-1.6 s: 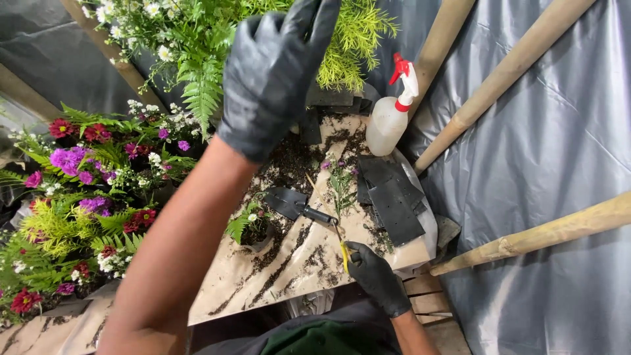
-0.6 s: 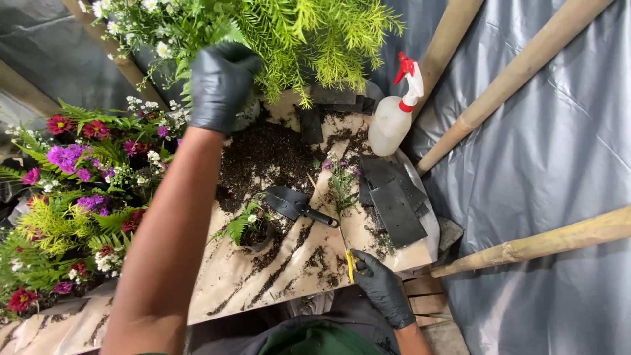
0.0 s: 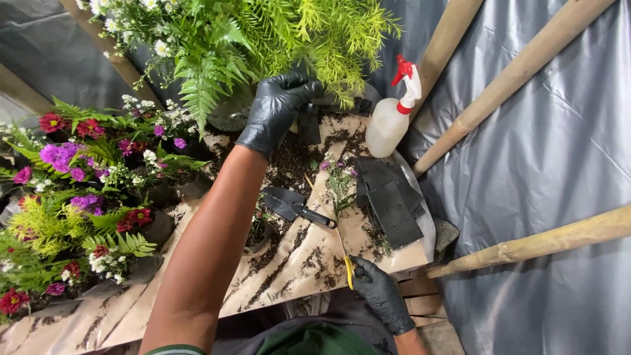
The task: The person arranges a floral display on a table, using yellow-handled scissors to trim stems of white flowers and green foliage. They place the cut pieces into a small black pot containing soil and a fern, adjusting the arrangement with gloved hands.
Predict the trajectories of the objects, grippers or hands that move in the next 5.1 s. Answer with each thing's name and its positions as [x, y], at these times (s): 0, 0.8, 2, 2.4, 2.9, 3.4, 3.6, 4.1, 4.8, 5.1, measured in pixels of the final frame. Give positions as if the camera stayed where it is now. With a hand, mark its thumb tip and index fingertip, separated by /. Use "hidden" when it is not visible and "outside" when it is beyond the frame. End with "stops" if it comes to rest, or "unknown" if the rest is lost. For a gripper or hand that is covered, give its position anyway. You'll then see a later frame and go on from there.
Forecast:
yellow-handled scissors: [346, 260] [346, 261] [345, 261] [346, 264] [347, 264] [348, 264] [347, 267] [350, 267] [350, 274] [341, 283]
left hand: [321, 86]/[316, 82] [252, 46]/[253, 49] outside outside outside outside outside outside [302, 145]/[302, 145] [307, 175]/[304, 172]
right hand: [351, 280]/[352, 258] [351, 279]/[349, 258] [350, 281]/[348, 260] [350, 283]/[349, 261] [351, 282]/[351, 262] [349, 283]/[350, 263] [349, 284]/[348, 265] [352, 287]/[352, 266] [351, 289]/[351, 270] [342, 298]/[340, 277]

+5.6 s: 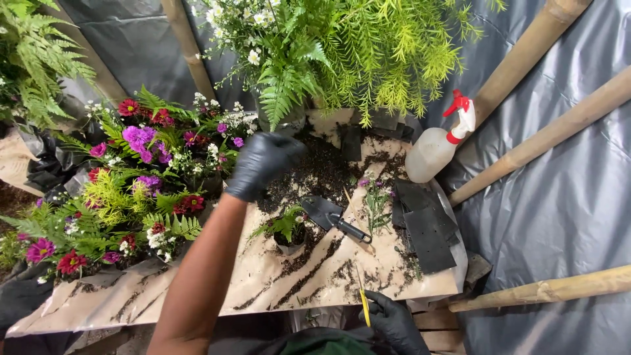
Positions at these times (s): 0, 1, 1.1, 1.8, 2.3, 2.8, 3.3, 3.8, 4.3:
yellow-handled scissors: [363, 297] [307, 167] [306, 162] [276, 121] [271, 105] [285, 113] [289, 118] [277, 108] [275, 108]
left hand: [301, 143]/[303, 148] [247, 83]/[241, 53] [249, 82]/[245, 62] [242, 86]/[241, 82] [250, 87]/[247, 82] [252, 91]/[250, 88] [252, 91]/[252, 87] [253, 96]/[254, 91] [254, 96]/[253, 93]
right hand: [362, 313]/[362, 291] [306, 187]/[306, 169] [304, 182]/[304, 165] [299, 138]/[293, 137] [277, 126]/[275, 111] [309, 139]/[312, 128] [308, 148]/[309, 138] [292, 127]/[293, 124] [284, 130]/[291, 128]

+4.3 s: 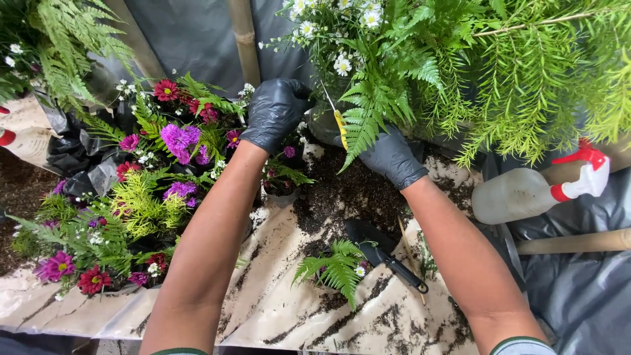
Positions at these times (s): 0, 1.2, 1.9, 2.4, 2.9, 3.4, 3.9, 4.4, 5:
yellow-handled scissors: [337, 115] [327, 136] [317, 127] [388, 215] [408, 285] [399, 283] [421, 309] [437, 340] [425, 321]
small green sprig: hidden [303, 104] [291, 115] [292, 128] [330, 235] [370, 292] [391, 327] [401, 310] [410, 295]
left hand: [316, 100]/[315, 94] [299, 108]/[299, 102] [287, 114]/[286, 109] [294, 134]/[286, 120] [324, 244]/[326, 229] [370, 305]/[365, 284] [382, 330]/[392, 318] [400, 298]/[417, 300] [395, 315]/[397, 290]
right hand: [346, 146]/[350, 140] [322, 156]/[341, 171] [332, 145]/[328, 133] [380, 248]/[380, 220] [415, 310]/[420, 284] [410, 305]/[413, 281] [430, 321]/[435, 312] [414, 325]/[426, 314] [398, 308]/[397, 291]

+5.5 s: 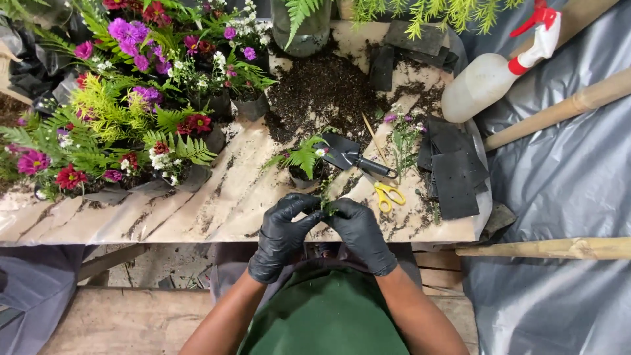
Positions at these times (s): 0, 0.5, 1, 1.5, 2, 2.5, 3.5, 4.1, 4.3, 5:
small green sprig: [325, 202] [319, 204] [317, 187] hidden hidden hidden hidden hidden hidden hidden
left hand: [326, 211]/[319, 196] [319, 212]/[317, 205] [312, 192]/[311, 181] [299, 179]/[297, 172] [304, 177]/[298, 167] [295, 177]/[292, 172] [302, 178]/[296, 172] stops
right hand: [323, 217]/[323, 206] [323, 204]/[324, 192] [316, 188]/[321, 181] [315, 168]/[320, 165] [305, 170]/[314, 164] [302, 165]/[310, 163] [308, 174]/[317, 166] [305, 177]/[318, 166] [303, 171]/[318, 160] [305, 181]/[318, 176]

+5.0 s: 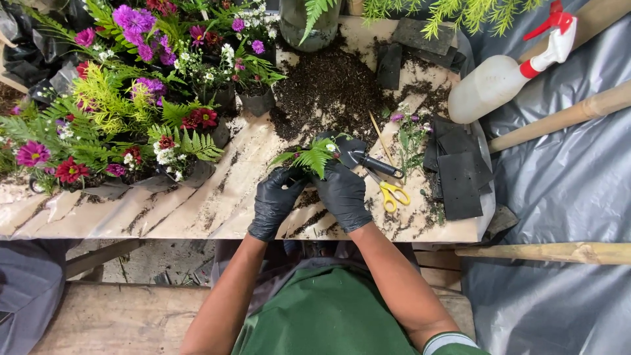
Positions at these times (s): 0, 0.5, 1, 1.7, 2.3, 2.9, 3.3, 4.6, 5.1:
black hand trowel: [360, 157] [360, 157] [360, 157] [360, 157] [360, 157] [361, 163] [357, 130] [386, 214] [367, 212]
left hand: [307, 178]/[302, 168] [305, 181]/[301, 171] [300, 181]/[294, 169] [304, 184]/[296, 171] [304, 185]/[297, 172] [311, 188]/[285, 146] [304, 195]/[276, 152] [314, 162]/[296, 121] [316, 161]/[301, 124]
right hand: [311, 179]/[324, 174] [311, 178]/[322, 173] [320, 185]/[326, 175] [332, 188]/[337, 178] [360, 185]/[363, 174] [369, 179]/[378, 167] [359, 148]/[369, 141] [412, 230]/[416, 215] [383, 227]/[388, 211]

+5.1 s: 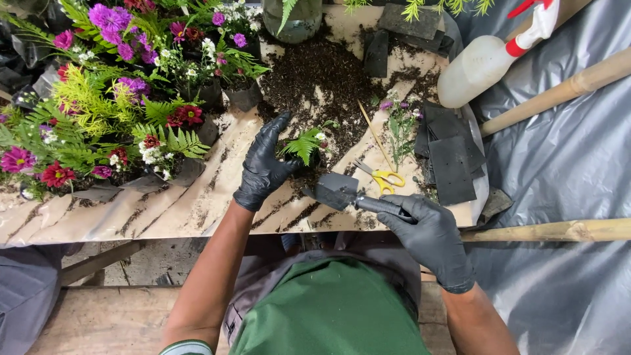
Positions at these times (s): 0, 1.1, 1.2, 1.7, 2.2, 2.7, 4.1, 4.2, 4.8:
black hand trowel: [356, 200] [374, 189] [377, 191] [362, 155] [332, 103] [388, 159] [352, 196] [353, 198] [371, 175]
left hand: [306, 153]/[289, 116] [302, 156]/[283, 115] [301, 157]/[282, 116] [293, 170]/[264, 127] [291, 172]/[260, 129] [296, 185]/[272, 148] [313, 171]/[297, 148] [313, 170]/[296, 148] [322, 181]/[299, 151]
right hand: [373, 214]/[377, 198] [385, 206]/[394, 188] [390, 205]/[400, 188] [370, 170]/[376, 163] [333, 121]/[339, 113] [402, 180]/[409, 169] [362, 215]/[367, 198] [367, 218]/[373, 201] [392, 193]/[398, 177]

